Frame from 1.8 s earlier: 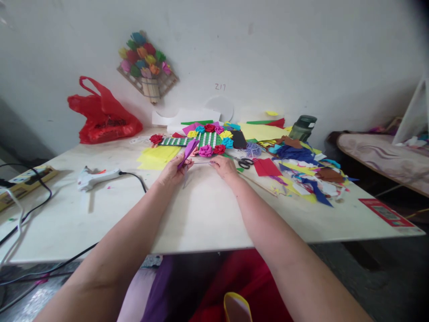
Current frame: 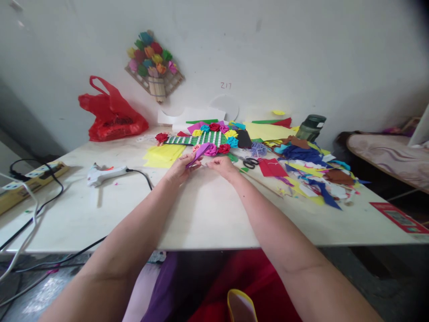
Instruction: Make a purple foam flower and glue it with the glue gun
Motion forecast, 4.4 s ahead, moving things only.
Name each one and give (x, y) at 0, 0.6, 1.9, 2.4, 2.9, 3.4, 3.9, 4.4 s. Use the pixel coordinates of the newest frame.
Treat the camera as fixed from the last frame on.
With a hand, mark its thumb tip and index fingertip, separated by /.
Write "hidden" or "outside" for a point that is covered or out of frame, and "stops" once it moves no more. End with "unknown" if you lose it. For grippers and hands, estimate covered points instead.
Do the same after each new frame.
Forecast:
purple folded foam flower piece: (198, 156) (202, 159) (212, 172) (210, 162) (207, 156) (205, 164) (214, 170) (205, 158)
left hand: (196, 154)/(196, 156) (200, 158)/(202, 159) (211, 171)/(206, 174) (204, 163)/(203, 166) (204, 158)/(201, 162) (204, 164)/(205, 165) (209, 170)/(209, 172) (201, 160)/(204, 159)
right hand: (206, 164)/(210, 169) (208, 161)/(208, 165) (214, 164)/(217, 167) (214, 164)/(214, 165) (207, 164)/(206, 167) (208, 166)/(212, 172) (216, 168)/(217, 169) (206, 160)/(209, 162)

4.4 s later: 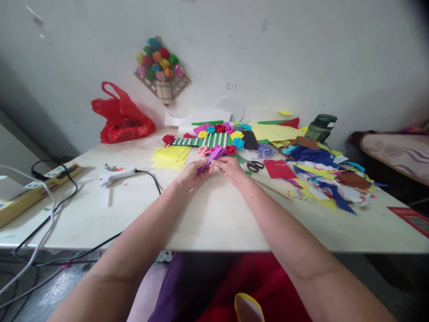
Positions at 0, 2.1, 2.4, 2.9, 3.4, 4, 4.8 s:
short lavender yarn piece: hidden (215, 165) (214, 166) (215, 168) (214, 165) (211, 165) (206, 165)
left hand: (207, 162)/(210, 161) (208, 163)/(210, 168) (209, 163)/(209, 170) (210, 179)/(213, 175) (210, 162)/(212, 168) (210, 160)/(213, 167) (203, 158)/(204, 164)
right hand: (212, 161)/(215, 164) (211, 165)/(216, 168) (211, 166)/(215, 168) (213, 165)/(219, 166) (213, 165)/(215, 165) (211, 161)/(214, 167) (209, 165)/(208, 170)

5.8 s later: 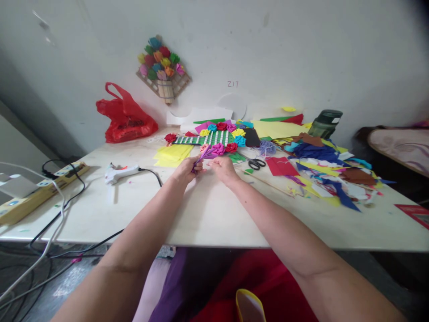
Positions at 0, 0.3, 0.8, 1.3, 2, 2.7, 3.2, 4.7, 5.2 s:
purple folded foam flower piece: (203, 157) (206, 159) (217, 172) (219, 164) (212, 153) (214, 153) (213, 154) (226, 156) (233, 162)
short lavender yarn piece: (206, 162) (206, 164) hidden hidden hidden (216, 160) (214, 161) hidden hidden
left hand: (201, 157)/(200, 159) (205, 156)/(202, 163) (216, 170)/(206, 175) (214, 161)/(210, 168) (215, 154)/(210, 158) (216, 158)/(213, 157) (215, 155)/(212, 162) (226, 157)/(225, 164) (237, 167)/(233, 171)
right hand: (208, 162)/(206, 166) (209, 163)/(207, 167) (213, 163)/(214, 166) (218, 164)/(220, 164) (213, 157)/(216, 164) (215, 157)/(217, 159) (218, 158)/(218, 162) (231, 142)/(232, 150) unknown

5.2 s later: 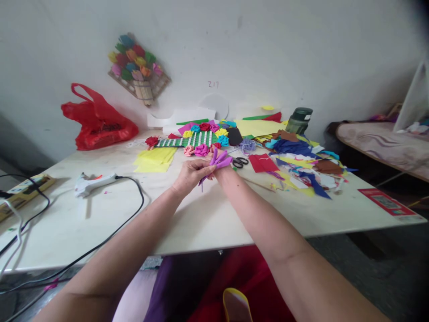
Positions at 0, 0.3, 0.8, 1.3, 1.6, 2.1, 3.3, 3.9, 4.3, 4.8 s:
purple folded foam flower piece: (214, 164) (214, 164) (197, 160) (195, 166) (198, 175) (193, 181) (195, 180) (198, 180) (201, 184) (202, 182)
short lavender yarn piece: hidden hidden (204, 162) (200, 162) (199, 168) (196, 180) (194, 175) (195, 170) stops
left hand: (217, 168)/(215, 172) (216, 167)/(214, 171) (202, 164)/(202, 160) (201, 169)/(200, 167) (206, 178)/(205, 177) (200, 177)/(203, 175) (194, 171)/(201, 174) (193, 172)/(197, 162) (201, 177)/(198, 169) (202, 174)/(198, 173)

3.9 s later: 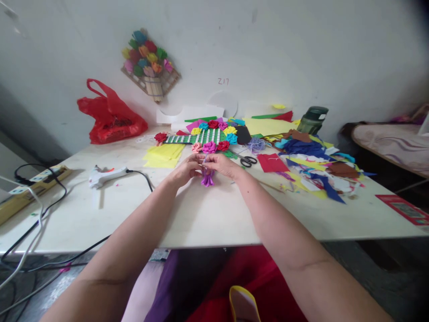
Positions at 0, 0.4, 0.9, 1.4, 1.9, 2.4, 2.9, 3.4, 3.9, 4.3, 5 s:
short lavender yarn piece: (203, 166) (204, 167) (206, 166) (211, 167) (211, 168) (212, 168) (211, 165) (211, 161) (207, 165) stops
left hand: (202, 169)/(205, 159) (209, 174)/(207, 166) (210, 171)/(206, 170) (213, 166)/(211, 171) (214, 165)/(212, 171) (214, 165)/(212, 171) (216, 168)/(212, 172) (211, 162)/(206, 166) (206, 159)/(204, 163) stops
right hand: (202, 166)/(205, 167) (203, 166)/(205, 168) (203, 164)/(205, 169) (209, 156)/(212, 161) (210, 153)/(213, 159) (214, 152)/(216, 157) (209, 154)/(210, 158) (216, 147)/(214, 149) (210, 166)/(209, 168) stops

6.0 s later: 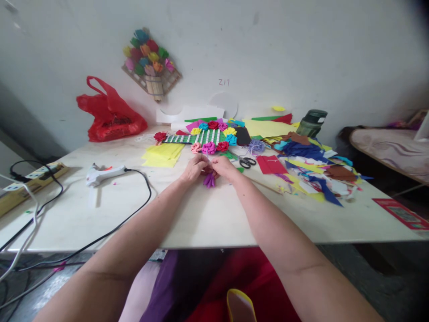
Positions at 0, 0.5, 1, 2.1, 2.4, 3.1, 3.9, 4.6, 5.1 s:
left hand: (208, 165)/(207, 162) (206, 170)/(208, 165) (211, 167)/(208, 169) (211, 165)/(207, 172) (209, 164)/(206, 170) (209, 165)/(206, 171) (209, 166)/(205, 170) (208, 163)/(203, 169) (204, 161)/(200, 167)

